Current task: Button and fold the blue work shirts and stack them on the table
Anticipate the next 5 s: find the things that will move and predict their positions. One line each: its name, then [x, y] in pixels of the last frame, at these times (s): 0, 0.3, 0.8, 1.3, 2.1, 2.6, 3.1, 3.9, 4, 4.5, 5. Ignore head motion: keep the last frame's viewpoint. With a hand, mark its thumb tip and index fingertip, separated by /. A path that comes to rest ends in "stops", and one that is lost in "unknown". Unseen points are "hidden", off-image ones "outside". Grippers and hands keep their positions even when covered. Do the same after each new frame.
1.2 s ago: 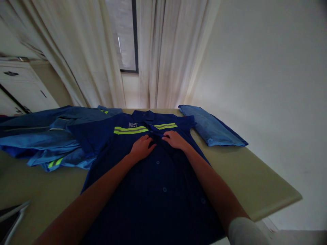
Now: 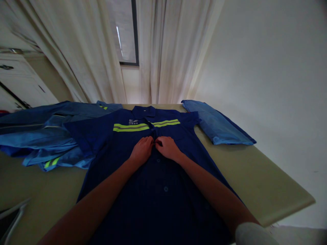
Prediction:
right hand: [156, 143]/[155, 145] [157, 144]/[155, 144] [156, 144]/[155, 144] [156, 144]/[155, 143] [156, 143]/[155, 143] [156, 144]/[155, 144] [155, 145]/[155, 143] [154, 144]/[155, 144] [154, 143]/[156, 143] [157, 140]/[158, 142] [168, 159]/[167, 158]

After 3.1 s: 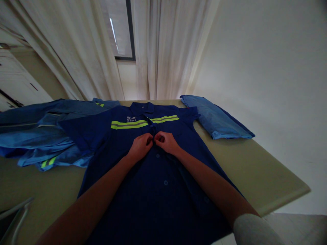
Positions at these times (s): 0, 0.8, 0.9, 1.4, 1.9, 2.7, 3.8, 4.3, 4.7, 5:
left hand: [151, 141]/[153, 141] [153, 141]/[152, 135] [153, 142]/[154, 136] [154, 140]/[154, 140] [154, 139]/[154, 138] [156, 158]/[158, 158] stops
right hand: [154, 141]/[154, 140] [153, 141]/[155, 141] [153, 140]/[155, 140] [156, 136]/[157, 138] [168, 155]/[167, 154] [165, 152]/[165, 159] [164, 157]/[163, 154] stops

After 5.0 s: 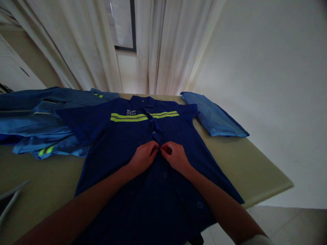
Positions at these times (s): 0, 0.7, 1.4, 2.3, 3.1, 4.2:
left hand: [156, 150]/[158, 150] [157, 150]/[158, 151] [158, 148]/[159, 149] [157, 148]/[154, 140] [157, 151]/[157, 150] [158, 150]/[159, 144]

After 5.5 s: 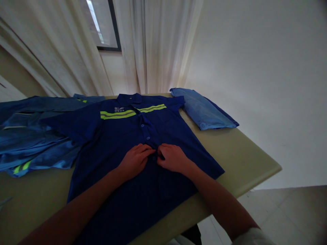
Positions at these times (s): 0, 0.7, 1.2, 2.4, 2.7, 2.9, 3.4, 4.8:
left hand: [146, 155]/[156, 152] [153, 159]/[154, 161] [151, 162]/[154, 163] [154, 160]/[155, 164] [154, 161]/[155, 164] [152, 160]/[154, 163] [152, 161]/[153, 163] [153, 163]/[151, 166]
right hand: [158, 158]/[159, 156] [157, 155]/[156, 155] [161, 159]/[160, 160] [159, 162]/[158, 162] stops

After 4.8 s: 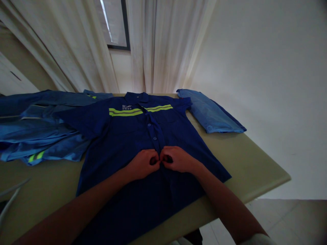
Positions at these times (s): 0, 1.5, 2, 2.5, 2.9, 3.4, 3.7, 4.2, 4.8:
dark blue work shirt with yellow stripes: [155, 143] [155, 143] [155, 143] [155, 143] [155, 144] [154, 143] [151, 147] [150, 149] [149, 146]
left hand: [158, 162]/[156, 165] [158, 161]/[157, 159] [160, 159]/[158, 158] [158, 160]/[160, 158] [160, 161]/[159, 162] [164, 172]/[166, 165] [171, 215]/[171, 199] [164, 237]/[173, 225] [145, 119]/[143, 113]
right hand: [166, 163]/[162, 162] [161, 157]/[161, 159] [164, 155]/[162, 158] [166, 151]/[164, 153] [162, 152]/[164, 153] [163, 149]/[161, 147] [152, 167]/[153, 160] [152, 170]/[149, 152] [148, 171]/[146, 149]

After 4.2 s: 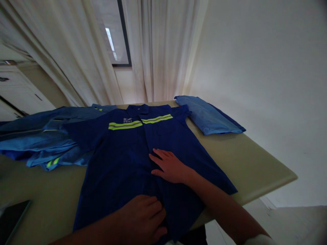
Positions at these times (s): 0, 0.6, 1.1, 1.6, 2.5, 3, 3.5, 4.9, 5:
dark blue work shirt with yellow stripes: [148, 152] [149, 150] [150, 154] [149, 185] [149, 172] [150, 167] [150, 165] [146, 162] [147, 164]
left hand: [162, 236]/[171, 226] [145, 126]/[143, 121] [145, 125]/[145, 122] [153, 146]/[152, 135] [147, 128]/[144, 124] [145, 126]/[145, 120] [146, 127]/[144, 120] [128, 130]/[138, 125] [127, 129]/[132, 122]
right hand: [150, 172]/[149, 156] [147, 173]/[145, 153] [153, 228]/[152, 185] outside/[146, 206] [150, 239]/[147, 188] [190, 123]/[201, 120] [198, 124]/[203, 119] [176, 124]/[175, 111] [174, 122]/[170, 109]

